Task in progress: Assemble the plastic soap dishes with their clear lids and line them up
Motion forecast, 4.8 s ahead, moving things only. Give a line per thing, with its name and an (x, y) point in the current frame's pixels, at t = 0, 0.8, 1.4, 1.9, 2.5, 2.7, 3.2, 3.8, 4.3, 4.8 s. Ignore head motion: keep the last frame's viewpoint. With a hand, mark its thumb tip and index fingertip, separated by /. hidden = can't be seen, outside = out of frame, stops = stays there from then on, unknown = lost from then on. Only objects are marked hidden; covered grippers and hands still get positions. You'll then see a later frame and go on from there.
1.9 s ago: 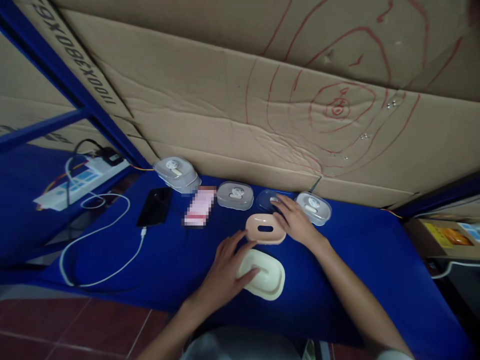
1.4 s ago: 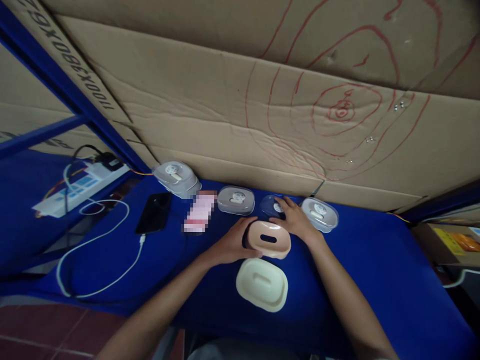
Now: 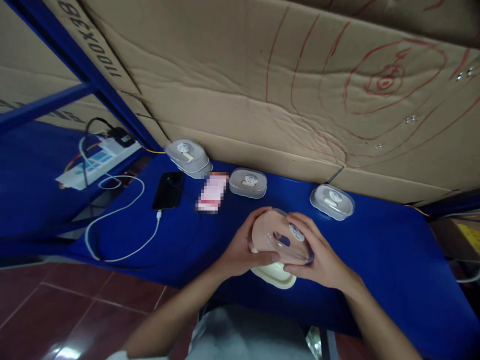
peach soap dish: (276, 236) (275, 260) (272, 242) (290, 194) stops
clear lid with sticker: (291, 237) (291, 259) (284, 242) (291, 191) stops
cream soap dish base: (275, 273) (275, 289) hidden hidden hidden hidden hidden hidden hidden hidden
light gray soap dish: (332, 202) (332, 202) (332, 202) (326, 198) (290, 272) (284, 271) (284, 264) (315, 244) (335, 236) (334, 236)
clear lid with sticker: (334, 198) (334, 198) (334, 198) (328, 194) (302, 262) (325, 221) (340, 209) stops
cream soap dish base: hidden hidden hidden hidden hidden (285, 270) (285, 262) (288, 267) (297, 275) (323, 281)
left hand: (280, 262)/(270, 208) (271, 284)/(264, 228) (262, 245)/(250, 215) (263, 263)/(268, 247) (295, 294)/(288, 239) (280, 288)/(277, 241) (282, 282)/(274, 234) (289, 280)/(273, 241) (297, 305)/(291, 251) (289, 289)/(294, 260)
right hand: (286, 269)/(288, 219) (281, 292)/(293, 244) (273, 268)/(287, 229) (309, 207)/(319, 180) (300, 284)/(302, 241) (319, 233)/(330, 209) (298, 273)/(293, 236) (317, 256)/(315, 232) (300, 300)/(294, 266) (351, 243)/(348, 224)

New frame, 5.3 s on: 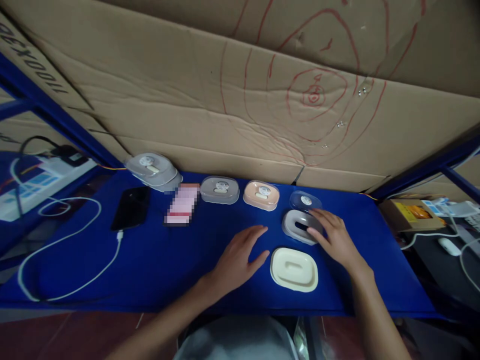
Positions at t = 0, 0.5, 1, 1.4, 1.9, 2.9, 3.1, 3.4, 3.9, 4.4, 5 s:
light gray soap dish: (302, 227) (304, 226) (299, 225) (264, 247) (272, 232) (270, 235) (271, 235) (270, 234) (272, 234) (270, 233) (280, 236)
clear lid with sticker: (305, 202) (305, 202) (305, 202) (305, 202) (275, 226) (273, 232) (273, 232) (273, 232) (276, 232) (273, 230) (280, 231)
cream soap dish base: (294, 269) (277, 257) (268, 253) (265, 247) hidden hidden hidden hidden hidden hidden hidden
left hand: (265, 256)/(269, 231) (244, 245)/(260, 236) (247, 235)/(267, 232) (249, 233)/(259, 224) (258, 215)/(268, 213) (254, 213)/(268, 210) (256, 214)/(269, 212) (255, 213)/(268, 211) (252, 213)/(266, 210) (251, 213)/(264, 210) (277, 252)/(281, 231)
right hand: (308, 233)/(306, 215) (273, 281)/(275, 252) (295, 240)/(297, 218) (276, 254)/(270, 229) (286, 236)/(287, 213) (272, 254)/(279, 229) (273, 255)/(276, 232) (271, 253)/(276, 231) (275, 256)/(281, 229) (272, 251)/(276, 227) (285, 241)/(282, 220)

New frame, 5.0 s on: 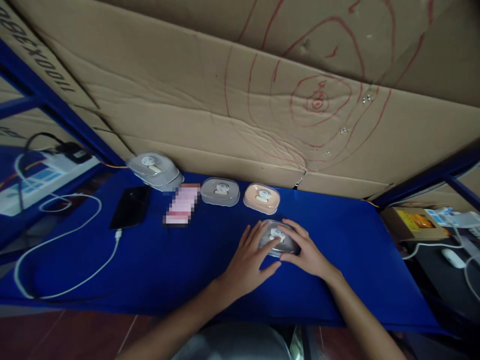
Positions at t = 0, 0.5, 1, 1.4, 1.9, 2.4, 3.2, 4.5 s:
peach soap dish: (262, 198) (262, 198) (262, 198) (262, 198) (262, 198) (263, 199) (262, 222) (266, 195)
clear lid with sticker: (263, 195) (263, 195) (263, 195) (263, 195) (263, 195) (263, 196) (263, 219) (267, 191)
light gray soap dish: (279, 240) (277, 246) (277, 246) (277, 246) (282, 246) (323, 219) (303, 208) (303, 208)
clear lid with sticker: (279, 235) (277, 241) (277, 241) (277, 241) (282, 241) (324, 215) (304, 204) (304, 204)
gray soap dish: (221, 193) (221, 193) (221, 193) (221, 193) (221, 193) (221, 193) (221, 193) (229, 214)
clear lid with sticker: (221, 189) (221, 189) (221, 189) (221, 189) (221, 189) (221, 189) (221, 189) (231, 210)
left hand: (275, 257)/(281, 235) (263, 266)/(279, 248) (264, 266)/(279, 247) (265, 265)/(280, 246) (264, 261)/(284, 247) (261, 217)/(273, 207) (241, 225)/(246, 199) (226, 226)/(234, 202)
right hand: (285, 246)/(282, 224) (277, 183)/(277, 187) (277, 183)/(279, 180) (274, 190)/(275, 187) (287, 224)/(280, 209) (311, 230)/(304, 210) (269, 238)/(267, 212) (239, 227)/(234, 206)

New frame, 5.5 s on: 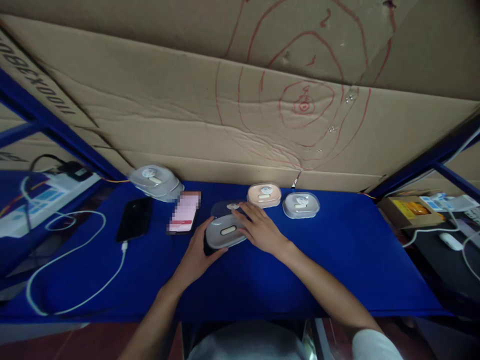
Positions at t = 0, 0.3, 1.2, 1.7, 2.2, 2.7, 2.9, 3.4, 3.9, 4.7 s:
gray soap dish: (227, 232) (229, 235) (230, 235) (230, 236) (230, 235) (232, 236) (231, 237) (233, 244) (235, 242) (237, 238)
cream soap dish base: (228, 231) (230, 235) (231, 235) (231, 235) (231, 235) (232, 235) (232, 236) (234, 243) (236, 240) (239, 238)
left hand: (224, 245)/(212, 218) (227, 249)/(215, 220) (228, 251)/(220, 222) (229, 251)/(222, 224) (229, 250)/(223, 224) (230, 251)/(223, 224) (230, 251)/(224, 224) (225, 263)/(231, 230) (229, 258)/(233, 227) (230, 259)/(231, 217)
right hand: (239, 230)/(234, 212) (244, 242)/(240, 226) (243, 249)/(237, 232) (244, 247)/(237, 228) (243, 247)/(237, 227) (244, 247)/(236, 226) (244, 247)/(237, 226) (240, 264)/(234, 233) (241, 261)/(237, 230) (244, 258)/(242, 225)

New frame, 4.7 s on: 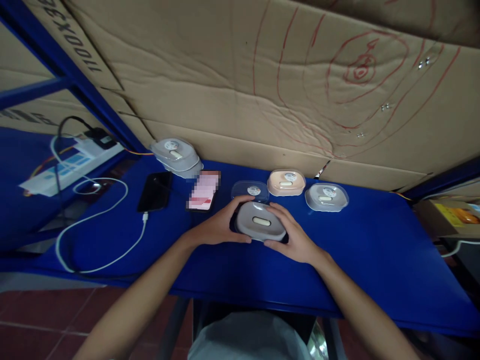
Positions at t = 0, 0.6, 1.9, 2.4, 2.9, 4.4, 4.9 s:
gray soap dish: (260, 222) (258, 226) (245, 220) (245, 220) (245, 220) (244, 220) (240, 238)
cream soap dish base: (261, 222) (257, 229) (251, 265) (250, 260) (248, 257) (242, 260) (242, 240)
left hand: (252, 242)/(254, 199) (249, 249)/(254, 203) (246, 287)/(244, 258) (243, 279)/(242, 254) (239, 271)/(242, 253) (233, 278)/(230, 255) (231, 256)/(224, 224)
right hand: (265, 244)/(266, 209) (264, 243)/(259, 219) (269, 278)/(259, 248) (262, 286)/(252, 251) (261, 281)/(253, 250) (256, 240)/(250, 227) (255, 259)/(245, 251)

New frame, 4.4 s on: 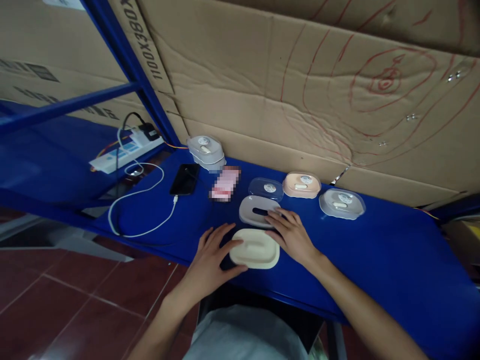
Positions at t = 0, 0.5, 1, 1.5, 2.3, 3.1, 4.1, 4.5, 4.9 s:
peach soap dish: (301, 186) (301, 186) (301, 186) (301, 186) (301, 186) (287, 213) (287, 221) stops
clear lid with sticker: (304, 182) (304, 182) (304, 182) (304, 182) (304, 182) (289, 210) (290, 217) (289, 217) (304, 196)
gray soap dish: (259, 212) (255, 228) (248, 231) (255, 239) (254, 212) (263, 178) stops
clear lid with sticker: (266, 189) (266, 189) (266, 189) (268, 206) (256, 208) (265, 175) stops
cream soap dish base: (254, 249) (256, 230) (250, 231) (256, 238) hidden hidden hidden hidden hidden
left hand: (244, 264)/(244, 242) (244, 244)/(241, 213) (243, 249)/(245, 227) (242, 253)/(243, 218) (239, 236)/(232, 206) (241, 236)/(246, 220) (278, 237)/(286, 200) (277, 236)/(287, 200) (275, 235)/(285, 196)
right hand: (269, 232)/(264, 220) (267, 249)/(258, 240) (264, 233)/(255, 224) (266, 217)/(265, 200) (258, 227)/(252, 207) (285, 226)/(284, 200) (293, 238)/(291, 210) (292, 238)/(291, 211) (305, 212)/(308, 190)

